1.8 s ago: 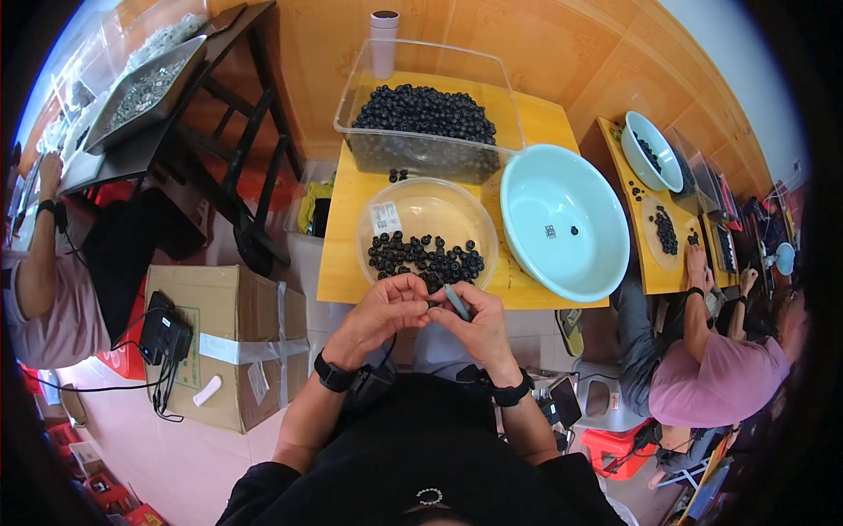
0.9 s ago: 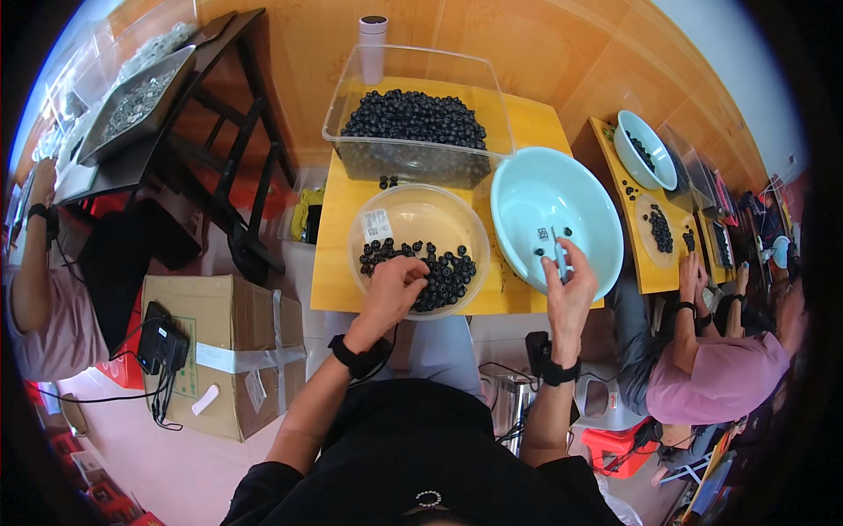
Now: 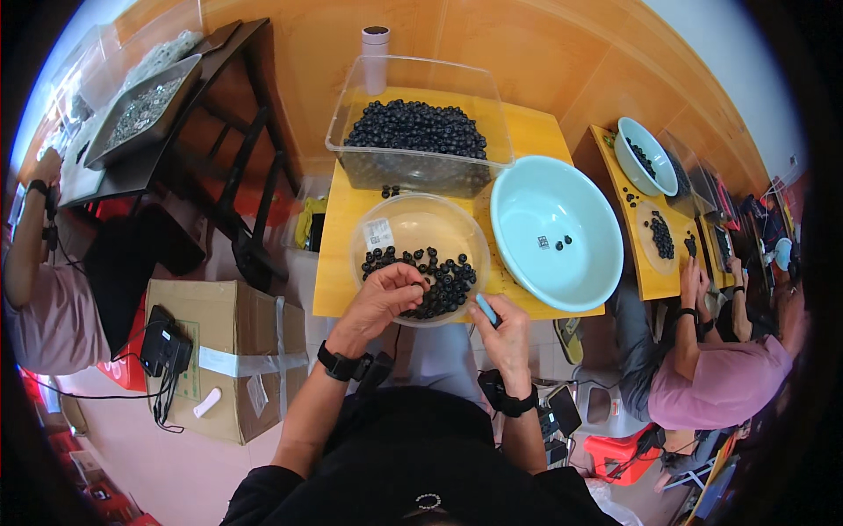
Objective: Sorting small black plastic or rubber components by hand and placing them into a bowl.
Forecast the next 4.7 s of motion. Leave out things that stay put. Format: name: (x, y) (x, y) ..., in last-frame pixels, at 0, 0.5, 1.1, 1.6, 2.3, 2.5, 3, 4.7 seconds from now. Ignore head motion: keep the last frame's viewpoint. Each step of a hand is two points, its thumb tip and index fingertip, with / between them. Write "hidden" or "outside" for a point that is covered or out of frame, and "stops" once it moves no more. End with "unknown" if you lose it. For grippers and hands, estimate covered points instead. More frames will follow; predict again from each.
small blue-handled knife: (485, 308) (452, 309) (438, 312) (446, 311) (457, 310) (442, 313) (448, 318) (508, 299)
small black round component: (424, 285) (423, 297) (422, 301) (419, 301) (415, 308) (420, 312) (430, 318) (553, 239)
left hand: (420, 290)/(419, 281) (410, 295)/(421, 284) (411, 299)/(418, 291) (408, 299)/(414, 293) (404, 307)/(409, 296) (409, 309)/(410, 301) (417, 312)/(418, 306) (448, 310)/(455, 304)
right hand: (475, 308)/(478, 297) (449, 312)/(449, 300) (436, 320)/(438, 304) unknown

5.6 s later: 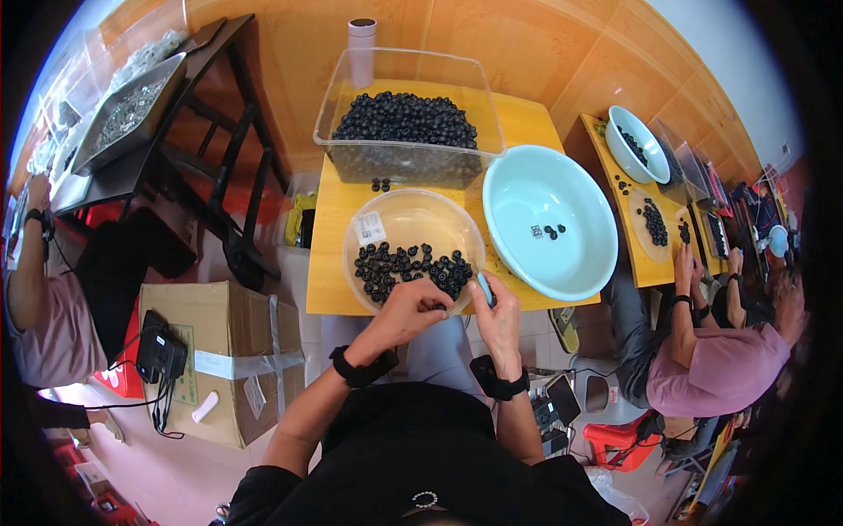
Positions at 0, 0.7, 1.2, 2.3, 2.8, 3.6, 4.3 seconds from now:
small blue-handled knife: (483, 288) (435, 310) (436, 309) (499, 283) (531, 272) (454, 300) (436, 305)
small black round component: (441, 306) (415, 296) (416, 297) hidden hidden hidden hidden
left hand: (441, 317)/(446, 305) (403, 294)/(412, 284) (405, 295)/(410, 288) (404, 288)/(402, 280) (427, 291)/(425, 276) (410, 284)/(416, 273) (404, 289)/(411, 281)
right hand: (473, 286)/(478, 276) (433, 319)/(433, 299) (435, 315)/(435, 295) (480, 285)/(487, 275) (519, 275)/(528, 265) (451, 306)/(453, 294) (433, 312)/(437, 295)

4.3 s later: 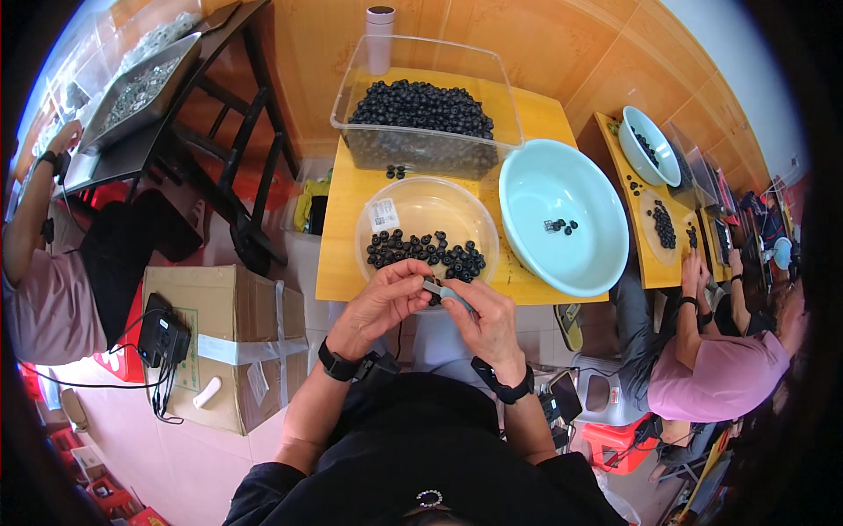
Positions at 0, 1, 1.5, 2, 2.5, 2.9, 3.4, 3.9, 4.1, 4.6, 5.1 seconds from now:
small blue-handled knife: (449, 295) (453, 294) (492, 284) (547, 264) (505, 280) (455, 295) (450, 299) (478, 278) (469, 297) (463, 295) (579, 257)
small black round component: (429, 281) (431, 302) (468, 270) (501, 240) (528, 214) stops
small black round component: hidden hidden hidden hidden hidden (431, 278) (430, 286) (428, 289) (434, 289) (437, 297) (573, 241)
left hand: (417, 277)/(424, 269) (425, 300)/(424, 288) (423, 291)/(425, 283) (445, 272)/(446, 258) (446, 275)/(447, 262) (421, 280)/(427, 268) (421, 288)/(424, 278) (417, 291)/(421, 281) (421, 289)/(425, 279) (428, 297)/(429, 286) (441, 278)/(442, 272)
right hand: (446, 301)/(450, 285) (433, 303)/(433, 294) (471, 288)/(476, 275) (536, 263)/(545, 251) (500, 282)/(500, 271) (455, 300)/(456, 282) (449, 305)/(449, 288) (477, 285)/(476, 274) (450, 301)/(453, 283) (439, 302)/(441, 289) (556, 254)/(570, 240)

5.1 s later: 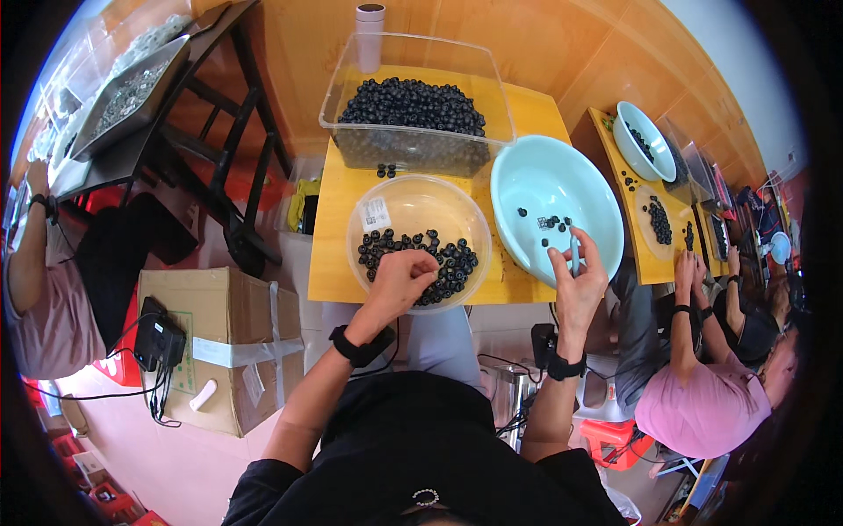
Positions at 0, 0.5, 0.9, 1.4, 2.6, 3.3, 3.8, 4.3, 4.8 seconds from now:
small blue-handled knife: (574, 254) (525, 281) (506, 291) (439, 297) (469, 275) (448, 306) (569, 265) (511, 286) (445, 298)
small black round component: hidden hidden (441, 267) (420, 281) (415, 298) (432, 307) (571, 236) stops
left hand: (434, 276)/(436, 270) (455, 275)/(456, 266) (444, 277)/(443, 263) (407, 289)/(416, 270) (402, 306)/(405, 295) (419, 309)/(419, 297) (433, 272)/(439, 264) (438, 265)/(446, 254) (405, 277)/(416, 263)
right hand: (551, 252)/(565, 237) (513, 281)/(517, 273) (493, 290)/(496, 282) (435, 304)/(438, 290) (460, 281)/(463, 272) (424, 314)/(425, 301) (547, 261)/(558, 244) (496, 284)/(501, 275) (442, 300)/(444, 288)

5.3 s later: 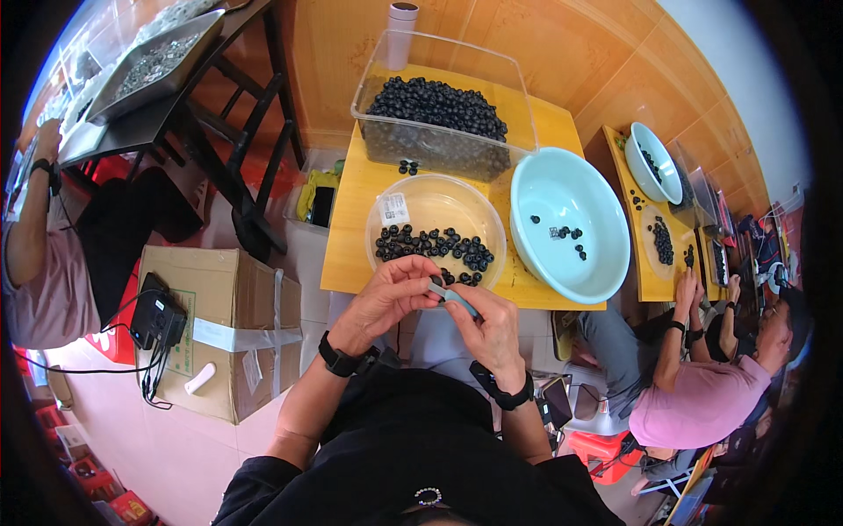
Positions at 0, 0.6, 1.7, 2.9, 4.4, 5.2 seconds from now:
small blue-handled knife: (453, 297) (456, 298) (468, 305) (523, 289) (466, 299) (463, 302)
small black round component: (436, 281) (438, 283) (449, 308) hidden hidden hidden
left hand: (425, 281)/(434, 270) (425, 280)/(435, 273) (441, 307)/(446, 293) (432, 275)/(436, 266) (435, 283)/(442, 273) (432, 285)/(438, 277)
right hand: (449, 303)/(453, 290) (450, 303)/(454, 289) (445, 314)/(445, 304) (511, 283)/(512, 276) (462, 307)/(468, 292) (461, 309)/(467, 294)

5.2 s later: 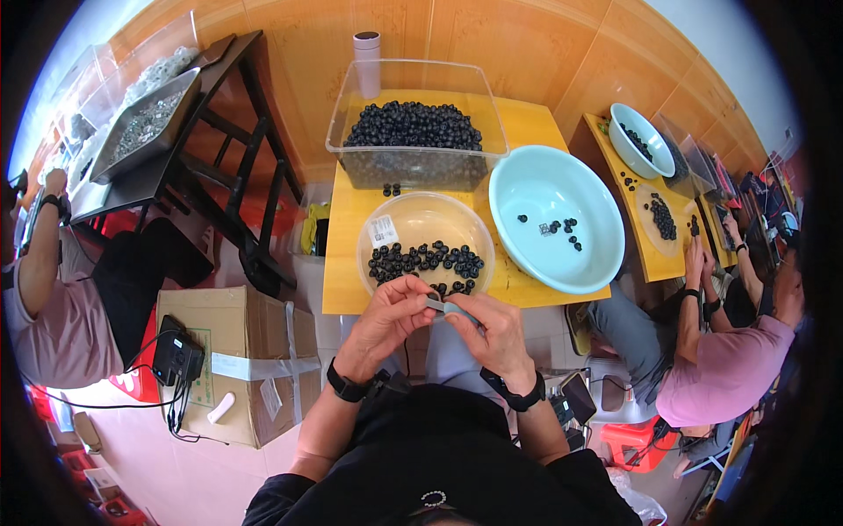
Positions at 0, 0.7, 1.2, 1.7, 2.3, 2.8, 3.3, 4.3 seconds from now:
small blue-handled knife: (452, 309) (457, 308) (470, 311) (546, 278) (508, 302) (459, 307) (448, 312) (465, 296)
small black round component: (433, 297) (429, 310) (444, 316) hidden hidden hidden hidden hidden
small black round component: hidden hidden hidden hidden (432, 274) (427, 296) (428, 299) (427, 306)
left hand: (419, 297)/(425, 288) (420, 306)/(419, 294) (434, 314)/(434, 305) (440, 289)/(441, 276) (432, 282)/(437, 269) (419, 302)/(425, 285) (417, 302)/(420, 290) (417, 305)/(419, 295)
right hand: (450, 316)/(454, 301) (435, 316)/(432, 302) (441, 322)/(443, 313) (529, 272)/(539, 257) (494, 301)/(495, 292) (456, 311)/(455, 302) (445, 316)/(446, 306) (461, 299)/(460, 296)

